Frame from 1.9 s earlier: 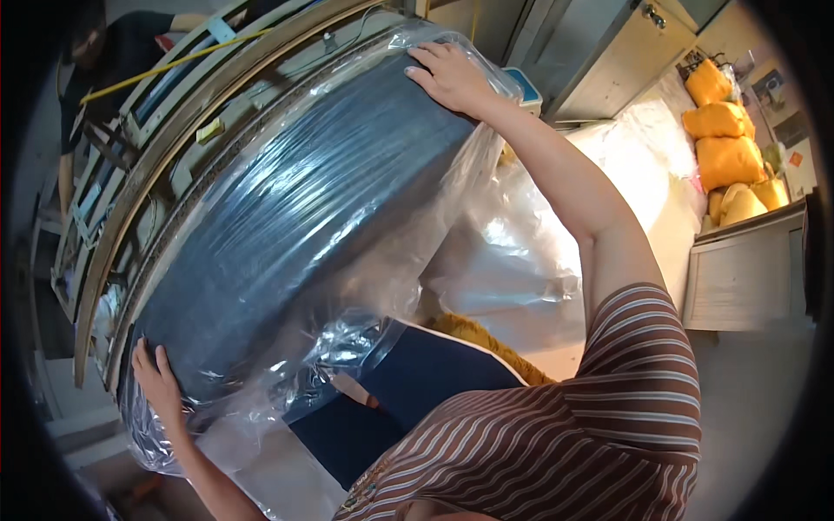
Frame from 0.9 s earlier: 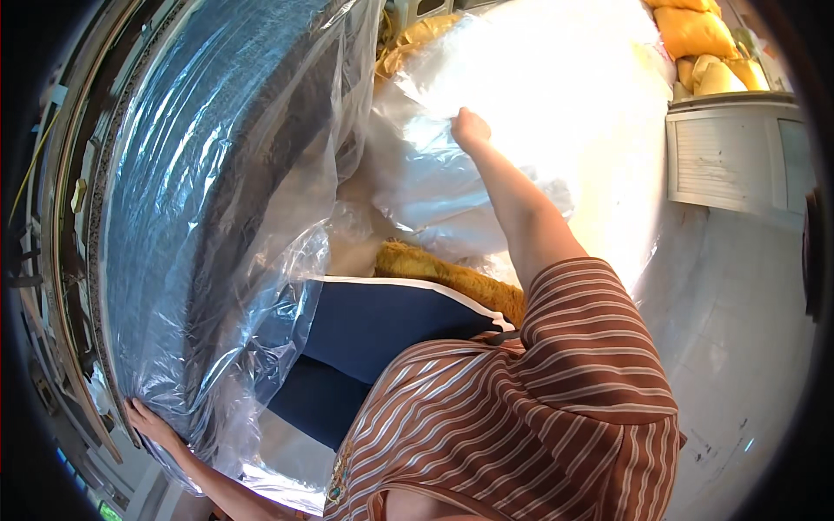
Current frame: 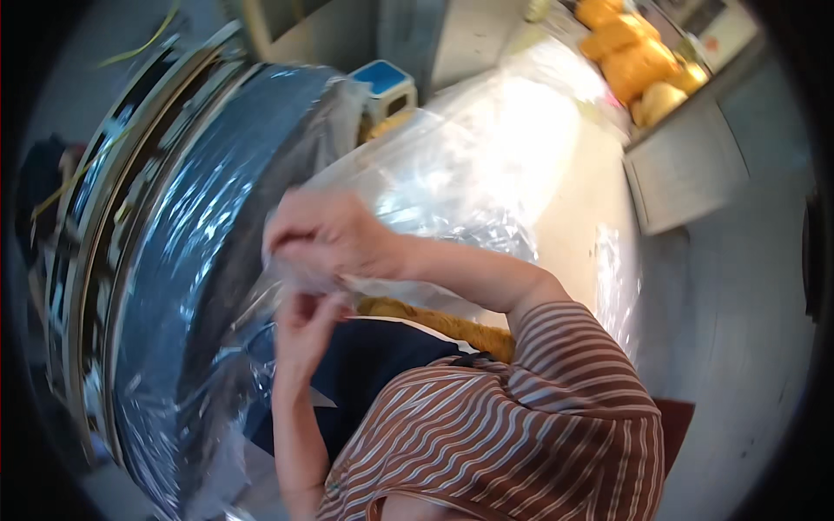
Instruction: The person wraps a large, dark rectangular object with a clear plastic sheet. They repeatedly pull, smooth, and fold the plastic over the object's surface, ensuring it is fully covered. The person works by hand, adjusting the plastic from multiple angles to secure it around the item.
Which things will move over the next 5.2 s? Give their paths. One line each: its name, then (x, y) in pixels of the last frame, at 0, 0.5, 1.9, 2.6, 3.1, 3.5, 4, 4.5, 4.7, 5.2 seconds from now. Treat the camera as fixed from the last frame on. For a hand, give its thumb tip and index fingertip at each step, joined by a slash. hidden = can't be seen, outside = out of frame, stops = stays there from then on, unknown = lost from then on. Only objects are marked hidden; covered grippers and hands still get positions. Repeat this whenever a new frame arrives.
clear plastic sheet: (410, 195) (185, 430) (223, 460) (212, 458) (211, 459) (230, 449) (231, 449) (291, 370) (251, 309) (273, 303)
left hand: (342, 306)/(337, 285) (98, 449)/(84, 438) (153, 474)/(154, 479) (160, 508)/(159, 510) (153, 513)/(153, 511) (145, 510)/(144, 506) (144, 500)/(143, 498) (145, 490)/(145, 492) (146, 504)/(149, 506) (159, 516)/(165, 519)
right hand: (292, 235)/(282, 231) (313, 398)/(311, 382) (207, 433)/(175, 428) (170, 414)/(172, 412) (158, 436)/(154, 427) (161, 467)/(157, 458) (245, 441)/(253, 438) (454, 112)/(457, 110) outside (242, 151)/(235, 131)

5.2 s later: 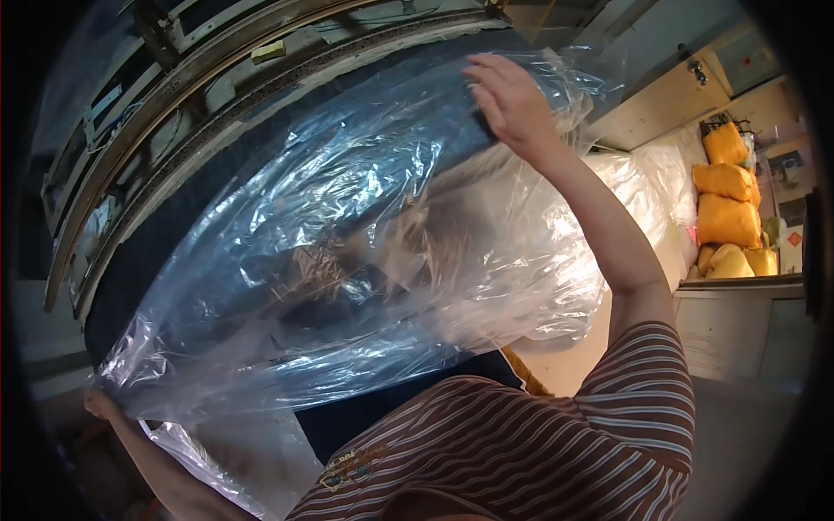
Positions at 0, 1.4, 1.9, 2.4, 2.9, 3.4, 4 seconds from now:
clear plastic sheet: (371, 254) (282, 281) (274, 239) (251, 237) (323, 268) (394, 248) (416, 259)
left hand: (87, 386)/(91, 389) (79, 324)/(78, 321) (75, 286)/(77, 289) (76, 296)/(84, 301) (73, 399)/(67, 399) (153, 274)/(148, 276) (122, 377)/(124, 382)
right hand: (475, 97)/(472, 69) (502, 15)/(503, 14) (502, 4)/(510, 8) (509, 0)/(504, 2) (461, 102)/(460, 72) (500, 75)/(514, 52) (509, 135)/(516, 104)

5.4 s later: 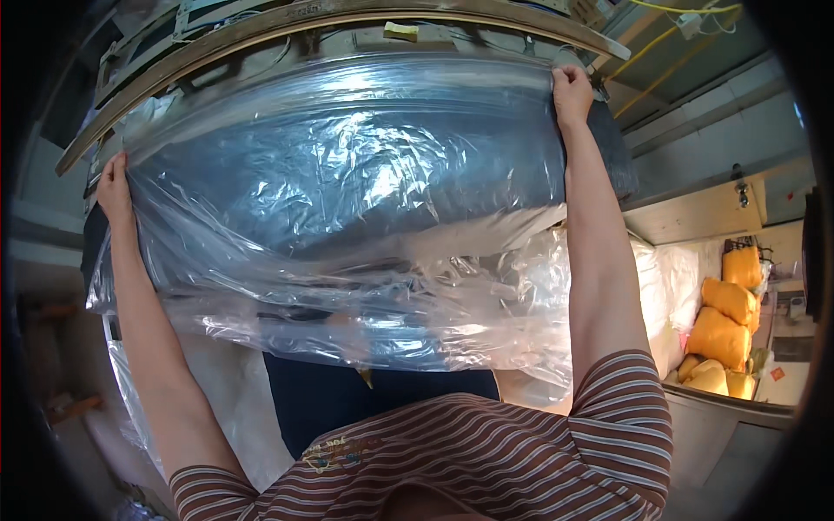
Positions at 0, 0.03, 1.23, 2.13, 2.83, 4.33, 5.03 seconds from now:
clear plastic sheet: (352, 221) (353, 218) (378, 257) (315, 226) (252, 269) (332, 378) (282, 443)
left hand: (121, 154)/(122, 154) (122, 151)/(123, 152) (171, 190)/(170, 182) (188, 331)/(170, 334) (165, 392)/(152, 382) (296, 403)/(274, 391) (215, 419)/(199, 423)
right hand: (556, 68)/(562, 70) (555, 68)/(562, 69) (612, 131)/(617, 124) (474, 125)/(466, 90) (264, 346)/(263, 337) (303, 389)/(307, 374) (240, 417)/(215, 419)

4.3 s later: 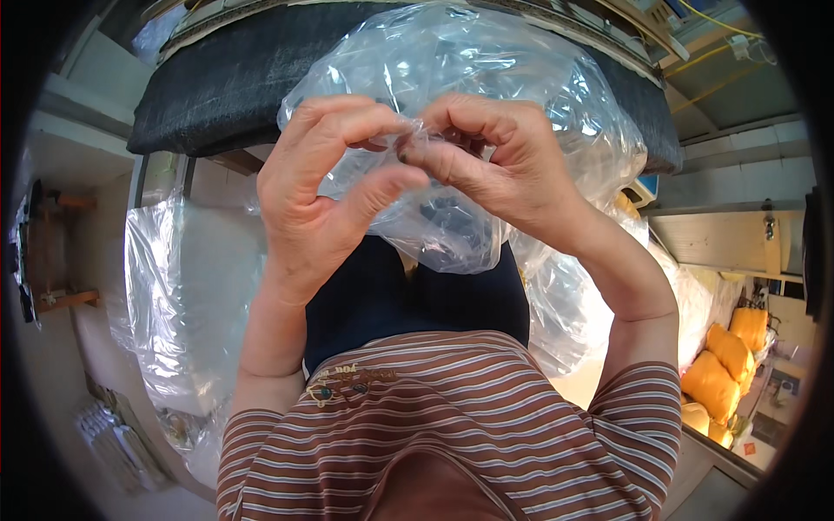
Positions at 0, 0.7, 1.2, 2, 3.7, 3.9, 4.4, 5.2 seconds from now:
clear plastic sheet: (463, 137) (394, 177) (394, 145) (444, 182) (513, 139) (522, 156) (390, 137) (309, 135)
left hand: (411, 159)/(398, 132) (303, 153)/(281, 150) unknown
right hand: (416, 157)/(422, 147) (346, 147)/(338, 109) (454, 164)/(458, 155) unknown

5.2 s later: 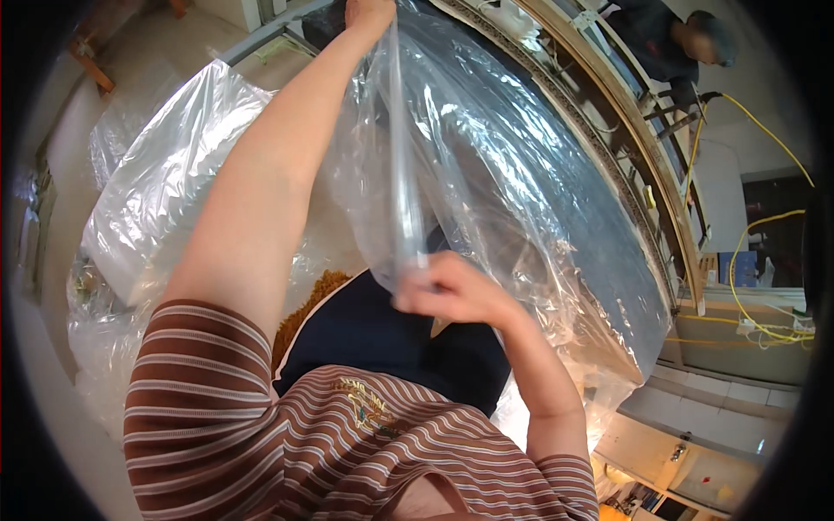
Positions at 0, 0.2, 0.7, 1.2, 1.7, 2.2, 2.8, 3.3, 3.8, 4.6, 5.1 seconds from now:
clear plastic sheet: (482, 202) (502, 195) (579, 265) (575, 328) (540, 292) (542, 294) (540, 288) (510, 221) (520, 206) (560, 233) (591, 320)
left hand: outside outside outside (396, 0)/(394, 2) outside outside (248, 0)/outside outside outside outside (638, 203)/(632, 175)
right hand: (413, 303)/(412, 296) (649, 343)/(647, 290) (686, 459)/(717, 411) (661, 493)/(667, 489) (640, 355)/(647, 349) (649, 325)/(648, 328) (655, 306)/(657, 303) (672, 305)/(671, 304) (674, 303)/(673, 307) (667, 311)/(665, 313) (654, 327)/(651, 336)

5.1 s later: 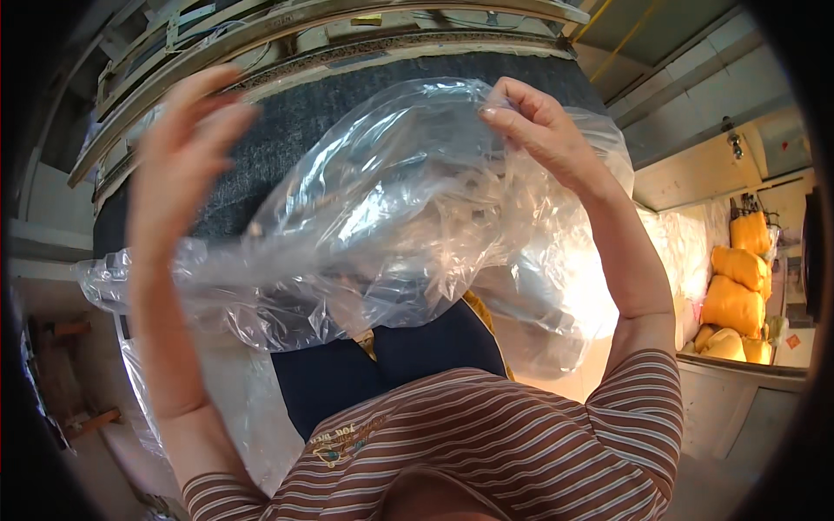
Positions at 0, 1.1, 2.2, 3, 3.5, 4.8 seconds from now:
clear plastic sheet: (391, 221) (426, 326) (321, 232) (271, 287) (314, 265) (372, 236)
left hand: (246, 107)/(241, 86) (45, 314)/(41, 309) (108, 222)/(105, 226) (109, 210)/(110, 214) (108, 202)/(106, 202) (100, 249)/(97, 253)
right hand: (486, 116)/(502, 125) (584, 318)/(586, 314) (589, 79)/(585, 83) (344, 345)/(338, 336) (644, 212)/(633, 209) (561, 96)/(560, 101)

